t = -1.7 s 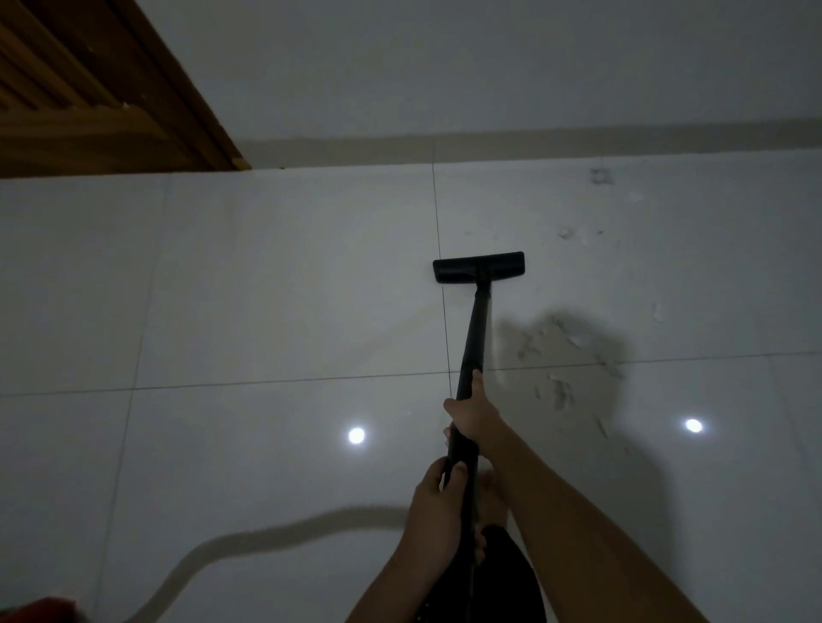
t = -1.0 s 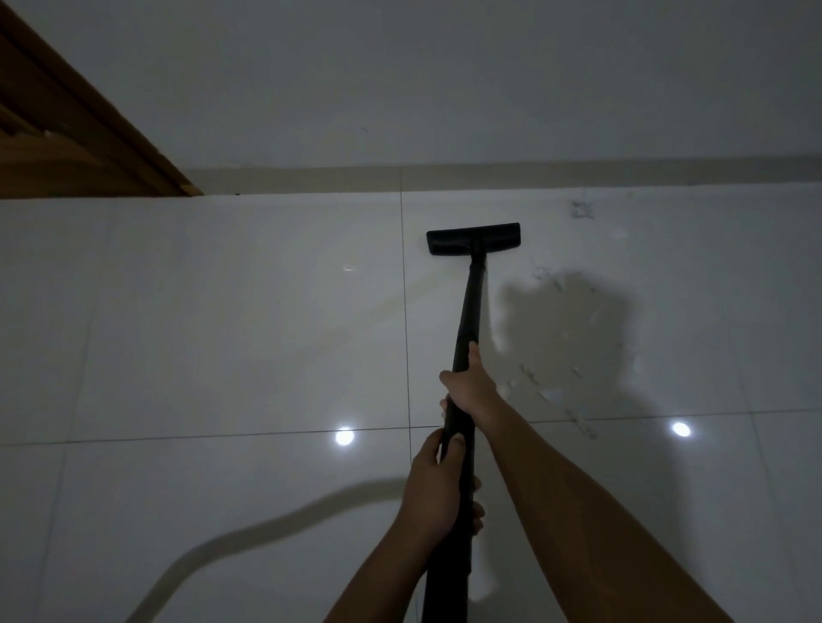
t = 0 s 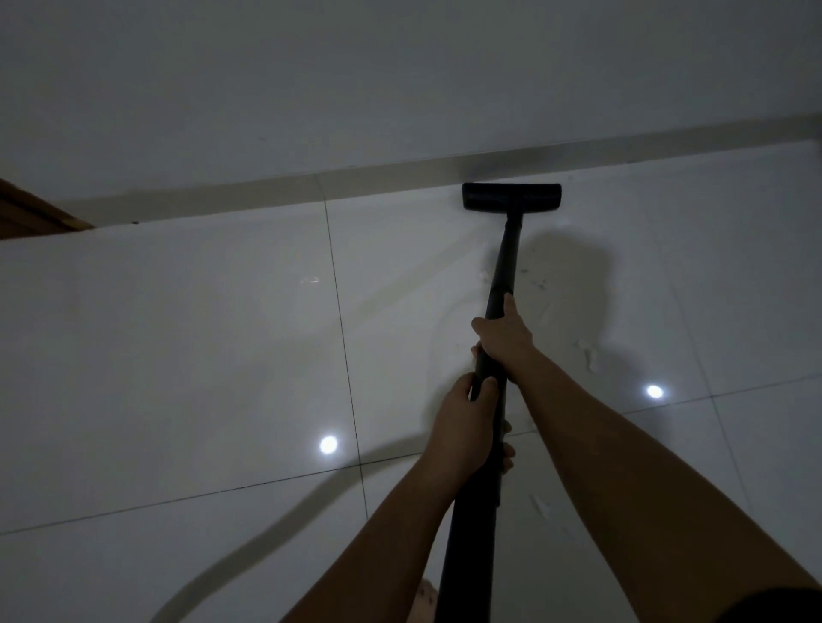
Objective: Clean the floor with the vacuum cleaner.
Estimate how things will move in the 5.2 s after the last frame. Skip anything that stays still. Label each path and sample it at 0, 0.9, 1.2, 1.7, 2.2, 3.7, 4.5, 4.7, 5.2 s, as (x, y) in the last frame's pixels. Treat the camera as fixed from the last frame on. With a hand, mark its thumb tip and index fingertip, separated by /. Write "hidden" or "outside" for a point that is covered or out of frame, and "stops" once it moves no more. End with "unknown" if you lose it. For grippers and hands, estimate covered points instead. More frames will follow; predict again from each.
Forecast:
black vacuum wand with hose and floor nozzle: (496, 315) (538, 353) (508, 401) (496, 460) (540, 528) outside outside outside outside
left hand: (496, 374)/(506, 377) (539, 432)/(540, 427) (511, 500)/(523, 507) (493, 586)/(508, 585) outside outside outside outside outside
right hand: (479, 323)/(511, 289) (508, 362)/(544, 328) (481, 410)/(514, 367) (472, 465)/(495, 421) (508, 526)/(546, 476) outside outside outside outside

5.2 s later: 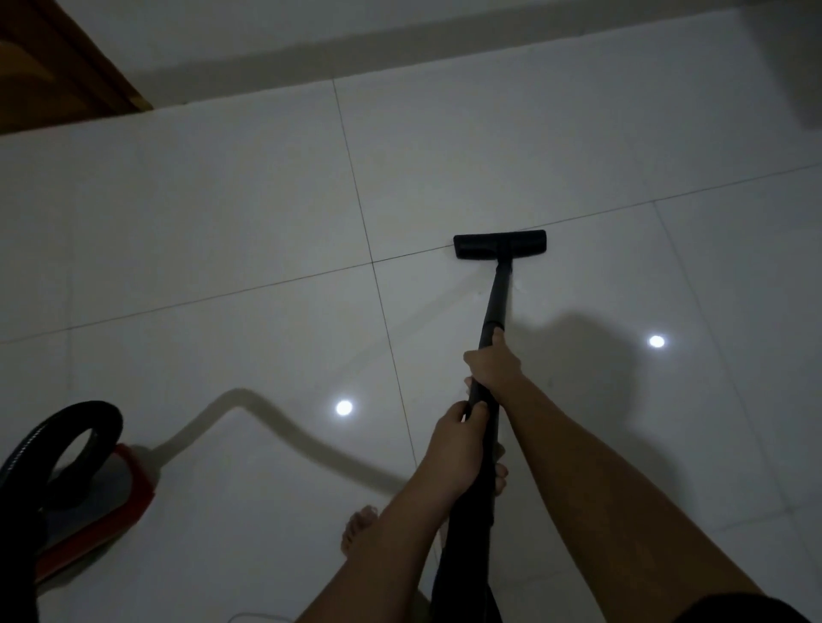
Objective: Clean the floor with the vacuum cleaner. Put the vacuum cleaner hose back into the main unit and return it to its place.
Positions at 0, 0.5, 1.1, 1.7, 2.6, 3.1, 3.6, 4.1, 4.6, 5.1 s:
black vacuum wand with hose and floor nozzle: (488, 338) (522, 321) (476, 431) (401, 572) outside (487, 558) (479, 467) (299, 532) (120, 532) (21, 403)
left hand: (485, 401)/(499, 414) (524, 383)/(536, 392) (462, 530)/(475, 540) outside outside outside (470, 590)/(464, 558) outside/(253, 548) (60, 585)/(102, 514) outside
right hand: (470, 359)/(497, 326) (501, 340)/(527, 307) (453, 446)/(488, 406) (384, 576)/(424, 520) outside (458, 554)/(502, 510) (455, 463)/(491, 432) (307, 487)/(368, 468) (150, 545)/(138, 479) (35, 427)/(39, 384)

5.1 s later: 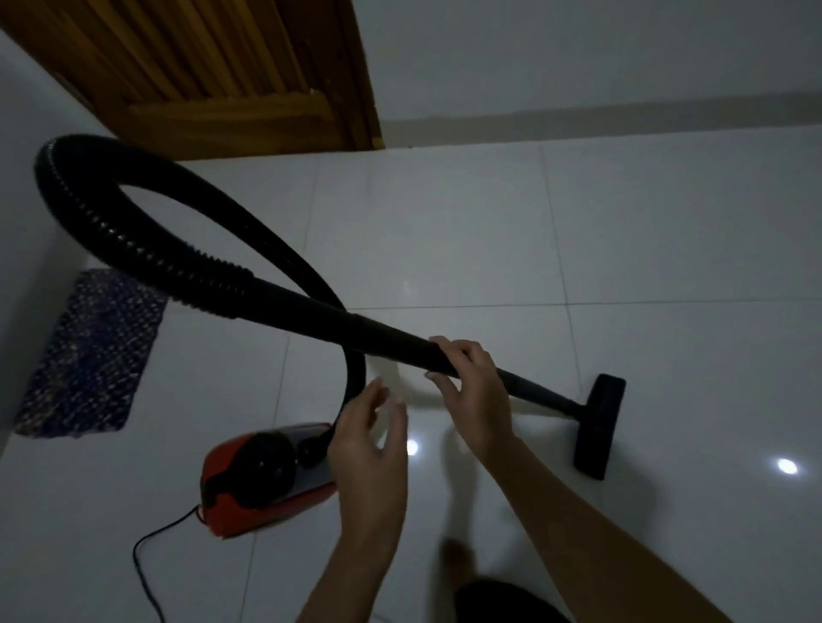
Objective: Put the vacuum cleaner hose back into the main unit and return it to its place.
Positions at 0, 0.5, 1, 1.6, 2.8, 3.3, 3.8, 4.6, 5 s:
black vacuum wand with hose and floor nozzle: (417, 352) (280, 350) (257, 381) (249, 370) (211, 364) (207, 363) (208, 368) (222, 362) (156, 338)
red and black vacuum cleaner body: (270, 478) (270, 478) (270, 478) (270, 478) (270, 478) (270, 478) (270, 478) (260, 476) (216, 484)
left hand: (395, 394)/(377, 371) (246, 336)/(193, 326) (198, 376)/(144, 375) (219, 366)/(165, 358) (199, 485)/(188, 478) (207, 481)/(197, 475) (207, 478)/(199, 471) (253, 450)/(253, 425) (209, 450)/(204, 421)
right hand: (425, 374)/(432, 340) (292, 362)/(294, 335) (288, 353)/(287, 330) (262, 404)/(273, 324) (228, 382)/(220, 330) (220, 381)/(209, 329) (224, 383)/(212, 334) (239, 376)/(225, 329) (174, 355)/(161, 292)

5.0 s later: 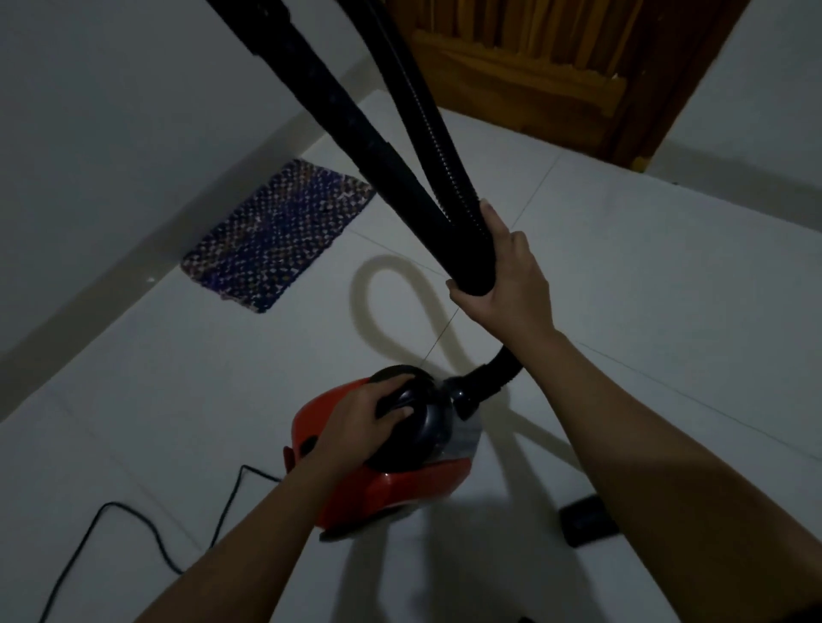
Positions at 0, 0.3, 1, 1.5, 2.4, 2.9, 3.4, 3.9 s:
black vacuum wand with hose and floor nozzle: (443, 244) outside outside outside (180, 19) (194, 46) (185, 44) (164, 57)
red and black vacuum cleaner body: (383, 443) (335, 360) (154, 97) (151, 95) (194, 188) (205, 205) stops
left hand: (407, 404)/(412, 366) (361, 306)/(360, 261) (165, 52)/(162, 36) (150, 65)/(142, 51) (186, 174)/(173, 156) (195, 185)/(186, 170) stops
right hand: (448, 275)/(486, 193) (402, 22)/outside outside outside (167, 37)/outside (177, 59)/(190, 21) (177, 55)/(177, 22) (151, 65)/(153, 38)

